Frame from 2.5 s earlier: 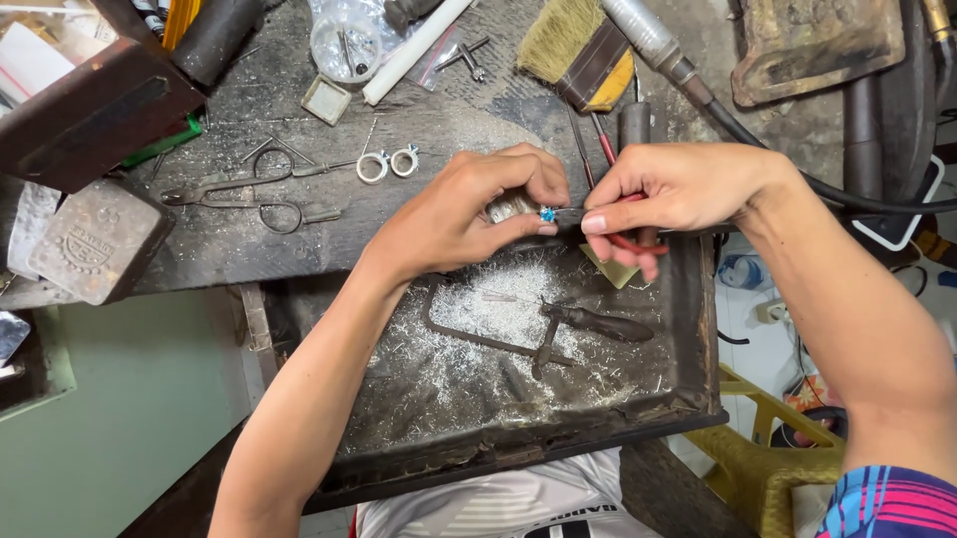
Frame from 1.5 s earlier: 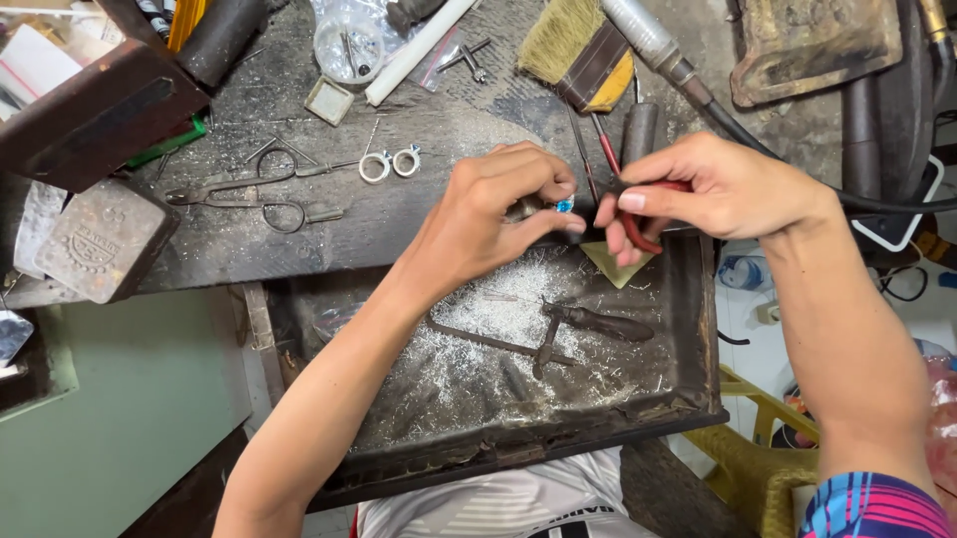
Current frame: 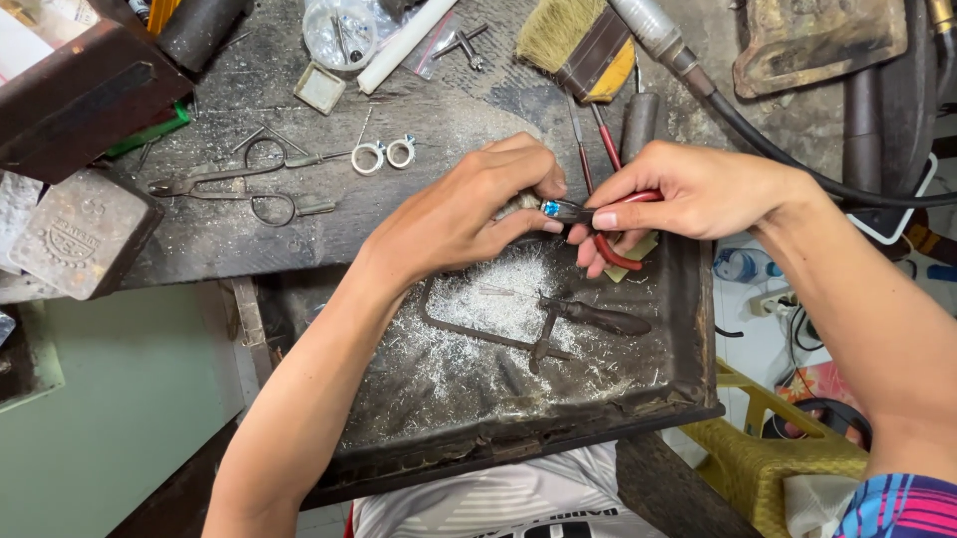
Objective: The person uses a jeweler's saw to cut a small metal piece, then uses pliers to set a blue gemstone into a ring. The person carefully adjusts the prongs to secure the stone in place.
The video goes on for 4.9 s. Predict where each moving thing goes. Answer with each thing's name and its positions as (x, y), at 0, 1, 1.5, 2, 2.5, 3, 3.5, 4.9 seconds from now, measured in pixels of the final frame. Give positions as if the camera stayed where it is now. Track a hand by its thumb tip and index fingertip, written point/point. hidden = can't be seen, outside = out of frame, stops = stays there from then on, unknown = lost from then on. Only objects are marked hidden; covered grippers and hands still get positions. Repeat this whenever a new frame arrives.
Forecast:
red-handled pliers: (603, 224) (604, 223) (608, 209) (606, 209) (608, 212) (606, 203) (602, 201) (611, 206)
right hand: (598, 228)/(573, 255) (583, 223)/(582, 254) (596, 202)/(591, 239) (587, 210)/(599, 239) (587, 212)/(586, 243) (591, 219)/(588, 246) (585, 220)/(597, 244) (596, 202)/(612, 238)

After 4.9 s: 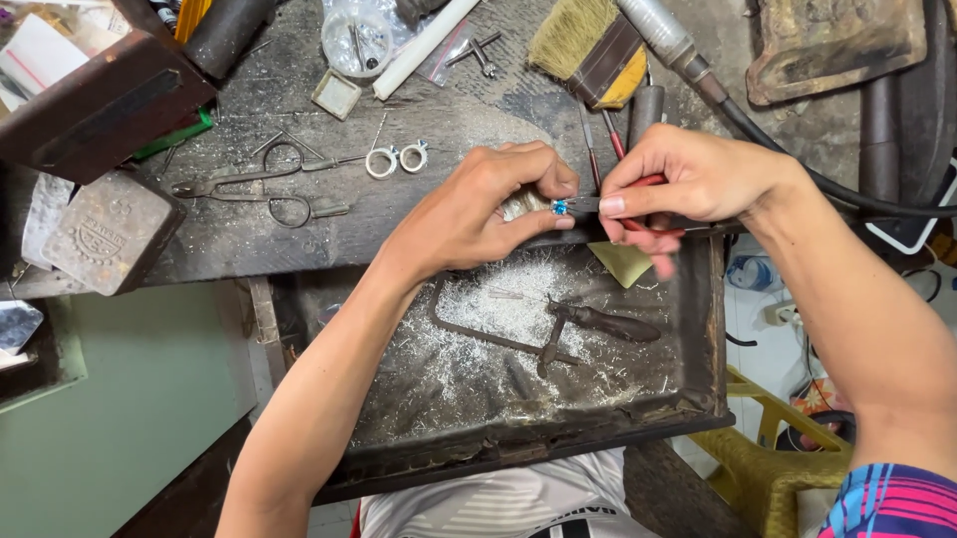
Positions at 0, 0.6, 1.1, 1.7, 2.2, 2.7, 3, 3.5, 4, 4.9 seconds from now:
silver ring with blue gemstone: (559, 208) (548, 173) (543, 171) (545, 174) (543, 175) (545, 174) (544, 174) (544, 171) (537, 164) (527, 165)
red-handled pliers: (621, 212) (624, 207) (592, 209) (589, 208) (587, 207) (588, 207) (590, 206) (589, 201) (602, 202) (600, 193)
left hand: (567, 224)/(557, 209) (579, 185)/(549, 180) (555, 198)/(561, 162) (541, 176)/(554, 163) (542, 178)/(545, 175) (541, 176)/(550, 168) (545, 188)/(554, 169) (548, 188)/(554, 163) (548, 182)/(534, 159) (557, 189)/(531, 158)
right hand: (606, 208)/(622, 244) (622, 211)/(595, 228) (592, 211)/(563, 224) (580, 202)/(561, 228) (572, 202)/(570, 231) (573, 202)/(568, 231) (579, 200)/(570, 236) (572, 200)/(575, 233) (594, 199)/(579, 224) (592, 191)/(570, 213)

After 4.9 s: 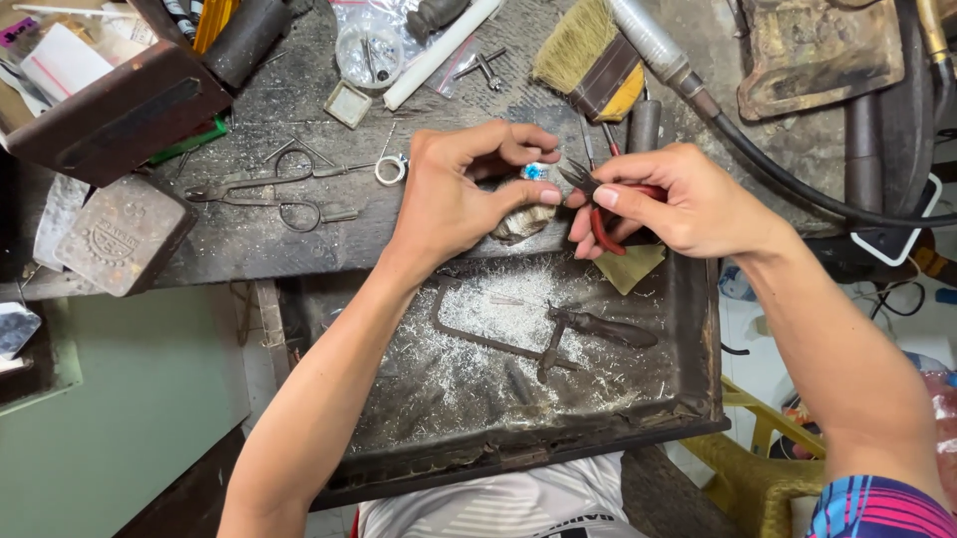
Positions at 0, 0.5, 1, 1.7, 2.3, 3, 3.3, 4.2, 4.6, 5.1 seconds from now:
left hand: (561, 194)/(537, 165) (532, 176)/(556, 151) (543, 183)/(546, 172) (545, 186)/(540, 187) (552, 197)/(551, 171) (533, 174)/(553, 163) (537, 177)/(545, 172) (538, 185)/(534, 178) stops
right hand: (594, 197)/(572, 219) (586, 208)/(566, 231) (585, 204)/(559, 228) (570, 196)/(576, 240) (589, 204)/(579, 234) (581, 198)/(564, 222) (576, 195)/(569, 231) (576, 196)/(570, 232) (570, 196)/(579, 237) (577, 201)/(564, 225)

